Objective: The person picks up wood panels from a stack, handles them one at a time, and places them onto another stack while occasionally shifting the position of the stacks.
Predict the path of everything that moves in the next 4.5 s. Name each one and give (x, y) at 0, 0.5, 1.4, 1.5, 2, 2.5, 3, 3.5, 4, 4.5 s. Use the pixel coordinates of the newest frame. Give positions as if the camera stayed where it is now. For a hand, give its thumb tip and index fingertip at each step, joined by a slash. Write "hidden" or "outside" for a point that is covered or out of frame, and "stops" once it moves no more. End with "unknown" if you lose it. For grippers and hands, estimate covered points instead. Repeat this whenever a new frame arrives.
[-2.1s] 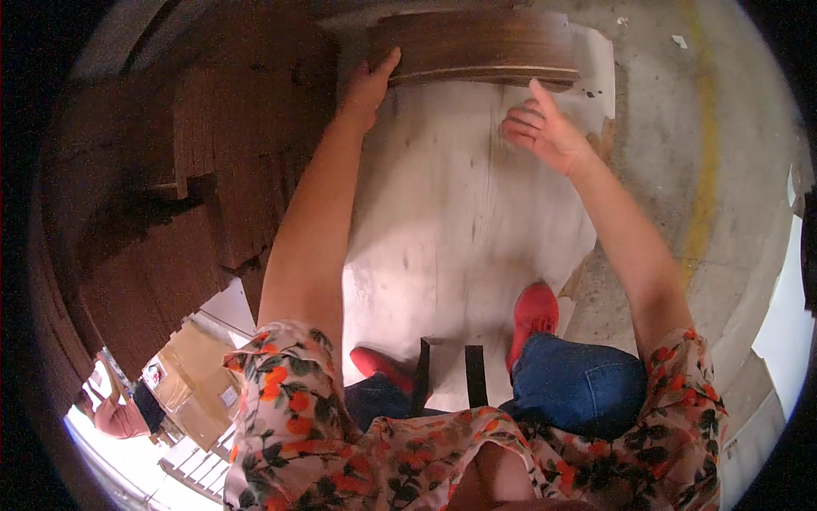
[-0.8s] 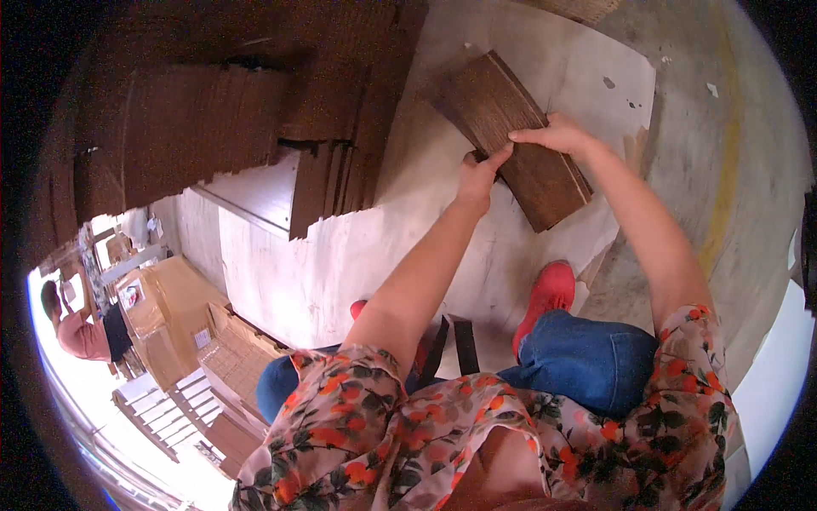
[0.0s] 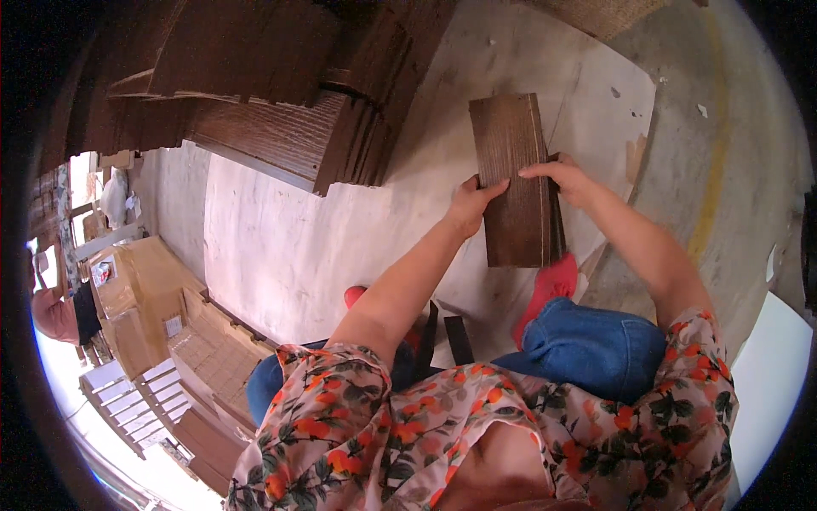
bundle of short brown wood panels: (516, 179) (517, 107) (508, 77) (508, 78) (521, 87) (547, 159) (548, 151) (564, 195) (321, 134) (133, 26)
left hand: (504, 180)/(501, 177) (525, 164)/(483, 89) (510, 120)/(474, 58) (510, 119)/(474, 57) (520, 134)/(485, 68) (522, 205)/(502, 136) (523, 203)/(498, 135) (544, 228)/(543, 127) (108, 183)/(143, 109) (115, 111)/(135, 97)
right hand: (522, 173)/(520, 167) (542, 161)/(557, 96) (534, 115)/(536, 68) (535, 116)/(536, 65) (542, 134)/(550, 82) (537, 196)/(537, 167) (578, 215)/(591, 70) (665, 190)/(646, 84) (676, 67)/(607, 41) unknown

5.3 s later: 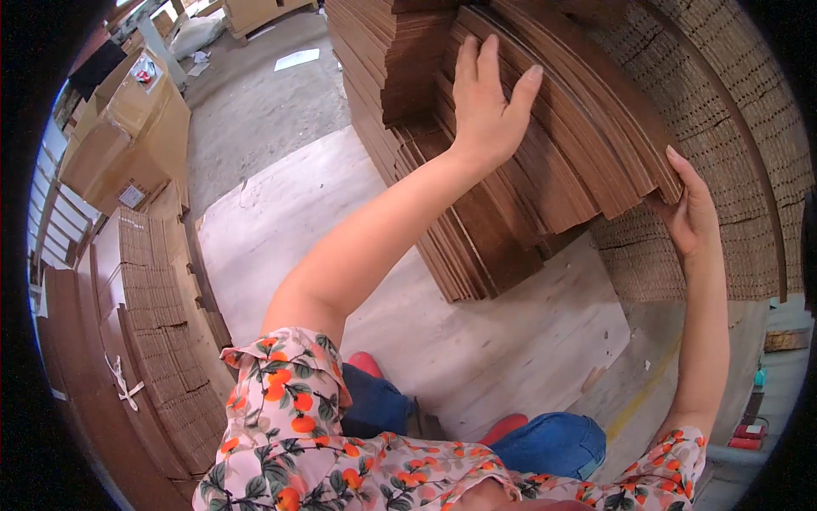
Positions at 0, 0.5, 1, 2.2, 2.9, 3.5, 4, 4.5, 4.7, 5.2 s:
bundle of short brown wood panels: (597, 100) (631, 129) (632, 167) (521, 169) stops
left hand: (537, 78)/(488, 38) (559, 81)/(496, 40) (568, 106)/(513, 61) (478, 368)/(472, 350) (480, 394)/(478, 374) (396, 251)/(379, 271) (434, 209)/(452, 219) (401, 215)/(414, 231) (408, 259)/(409, 263) (408, 285)/(411, 290)
right hand: (676, 148)/(657, 147) (658, 105)/(624, 102) (626, 71)/(600, 102) (574, 236)/(595, 191) (629, 241)/(621, 232) (570, 278)/(558, 287) (491, 305)/(489, 305) (485, 298)/(487, 295) (487, 298)/(491, 294) (511, 291)/(513, 289)

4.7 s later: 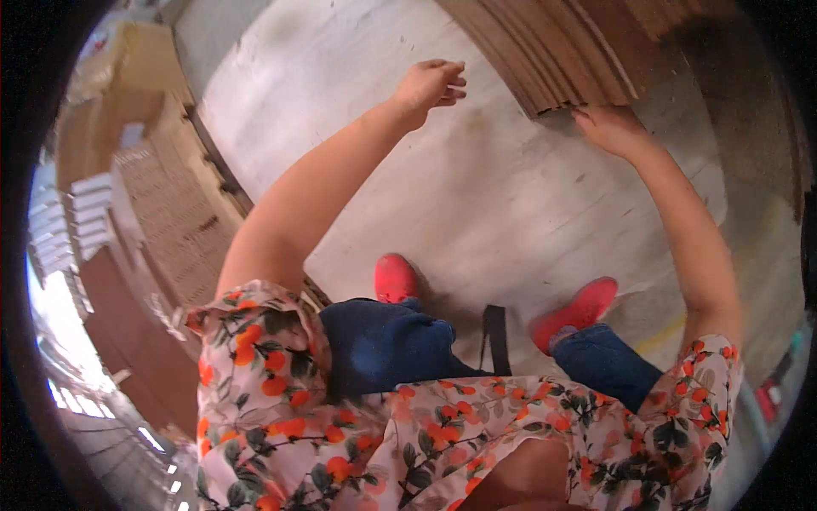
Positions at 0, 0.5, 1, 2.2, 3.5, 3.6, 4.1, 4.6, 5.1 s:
left hand: (460, 66)/(462, 72) (464, 102)/(468, 110) (492, 108)/(496, 116) (506, 114)/(512, 115) (517, 114)/(520, 114) (515, 114)/(518, 115) (514, 118)/(516, 118) (511, 113)/(514, 114) (504, 113)/(507, 115)
right hand: (574, 122)/(578, 119) (604, 118)/(604, 117) (603, 115)/(602, 114) (615, 105)/(619, 95) (640, 110)/(636, 106) (643, 107)/(638, 103) (645, 107)/(640, 106) (636, 100)/(631, 100) (626, 103)/(618, 105)

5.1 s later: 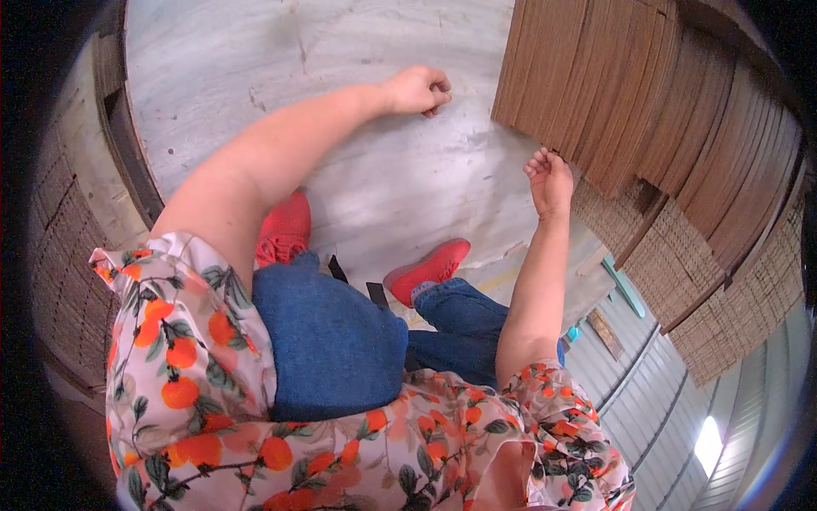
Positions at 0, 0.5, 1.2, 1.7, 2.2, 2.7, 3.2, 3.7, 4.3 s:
left hand: (450, 95)/(447, 95) (444, 105)/(442, 101) (441, 99)/(439, 97) (440, 99)/(437, 94) (435, 99)/(434, 95) (449, 55)/(444, 54) (447, 60)/(445, 57) (440, 58)/(438, 57) (441, 102)/(449, 94)
right hand: (549, 155)/(540, 150) (547, 153)/(536, 150) (539, 153)/(543, 142) (539, 138)/(560, 136) (538, 137)/(561, 137) (534, 158)/(529, 144) (528, 138)/(520, 123) (530, 138)/(528, 121) (486, 149)/(493, 140)

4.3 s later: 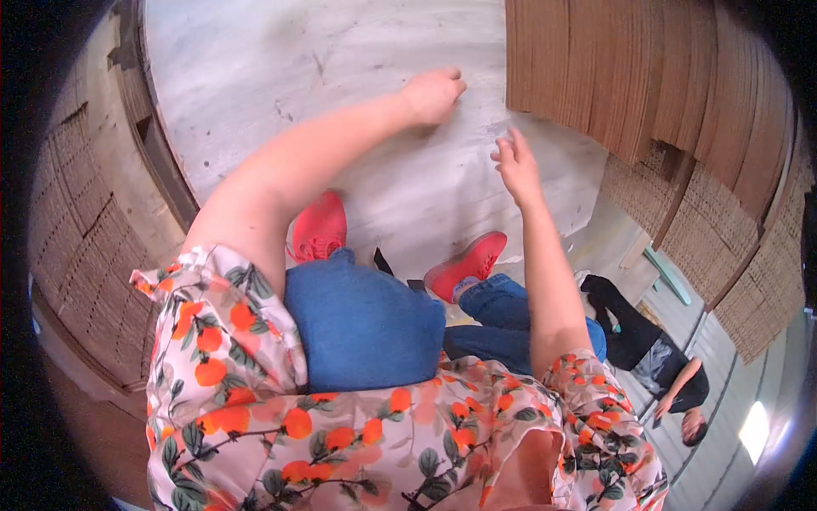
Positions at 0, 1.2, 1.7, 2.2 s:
left hand: (449, 102)/(457, 93) (429, 112)/(444, 79) stops
right hand: (503, 143)/(510, 133) (523, 138)/(543, 101) (526, 137)/(547, 102) (530, 141)/(549, 105)

